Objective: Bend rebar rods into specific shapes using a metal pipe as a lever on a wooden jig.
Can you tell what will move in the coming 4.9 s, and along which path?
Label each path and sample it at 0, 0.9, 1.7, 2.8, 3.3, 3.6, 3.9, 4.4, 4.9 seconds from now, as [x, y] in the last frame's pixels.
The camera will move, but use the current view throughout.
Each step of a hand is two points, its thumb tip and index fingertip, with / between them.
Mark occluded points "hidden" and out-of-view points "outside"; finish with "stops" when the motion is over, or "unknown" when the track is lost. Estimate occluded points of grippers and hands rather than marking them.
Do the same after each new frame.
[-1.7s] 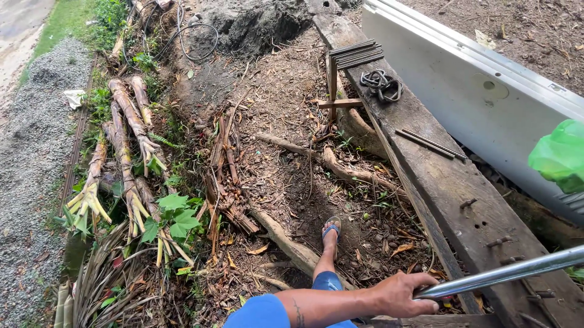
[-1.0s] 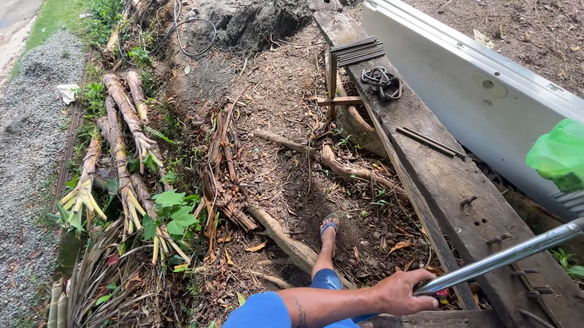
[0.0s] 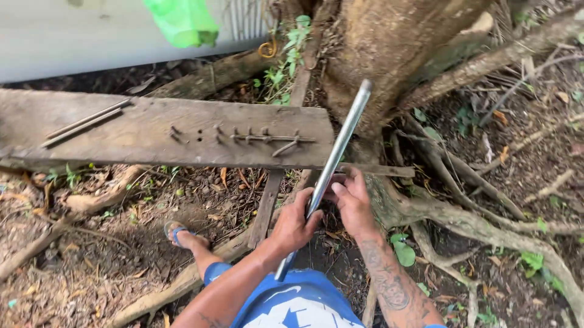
shiny metal pipe: [323, 180] [399, 185] [391, 147] [387, 150] [388, 161] [383, 163] [381, 163] [388, 160] [377, 192]
short rebar rod: [274, 138] [294, 136] [293, 137] [294, 137] [294, 137] [295, 135] [298, 134] [300, 132] [303, 134]
left hand: [321, 213]/[315, 190] [286, 137]/[287, 133] [286, 135]/[287, 134] [286, 139]/[288, 135] [287, 136]/[288, 134] [287, 134]/[291, 132] [290, 137]/[294, 133] stops
right hand: [336, 185]/[336, 168] [382, 185]/[384, 174] [384, 154]/[376, 141] [383, 156]/[374, 144] [384, 167]/[376, 152] [440, 188]/[449, 189] [439, 183]/[446, 185] [446, 191]/[451, 191] [424, 248]/[428, 251]

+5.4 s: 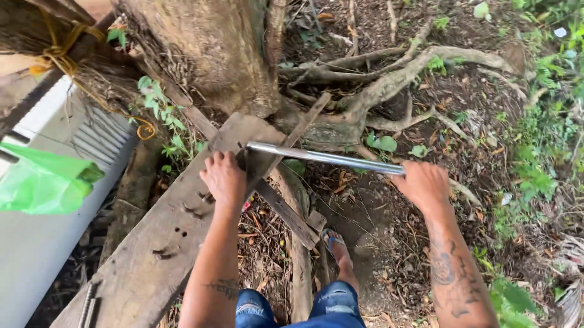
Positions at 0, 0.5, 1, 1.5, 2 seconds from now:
shiny metal pipe: [336, 160] [329, 171] [337, 179] [325, 180] [321, 209]
short rebar rod: [240, 153] [236, 154] [228, 169] [218, 183] [218, 183]
left hand: [231, 165]/[231, 160] [228, 163]/[230, 157] [243, 151]/[246, 152] [392, 183]/[383, 186] [395, 253]/[372, 248]
right hand: [395, 176]/[405, 172] [389, 194]/[400, 192] [394, 202]/[397, 199] [396, 210]/[412, 204] [385, 272]/[396, 275]

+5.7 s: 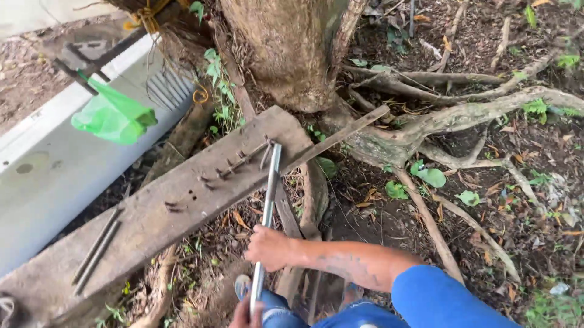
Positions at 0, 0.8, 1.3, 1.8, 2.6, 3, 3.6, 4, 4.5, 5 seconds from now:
shiny metal pipe: [266, 228] [279, 251] [277, 248] [276, 253] [274, 258] [272, 255] [273, 255] [275, 255] [273, 253] [287, 252]
short rebar rod: [249, 157] [249, 157] [249, 157] [286, 120] [237, 159] [238, 160] [236, 153] [253, 146] [258, 147] [259, 146]
left hand: [268, 324]/[252, 310] outside/[290, 325] [295, 321]/[283, 319] [289, 327]/[279, 318] [290, 326]/[286, 324] [285, 327]/[280, 326] [290, 326]/[289, 326] [291, 327]/[290, 326] [291, 325]/[290, 325] outside
right hand: [264, 258]/[263, 256] [335, 224]/[333, 214] [290, 131]/[289, 129] [311, 97]/[313, 93] [208, 179]/[212, 167] [268, 145]/[265, 140] [263, 137]/[260, 135] [282, 133]/[278, 130] stops

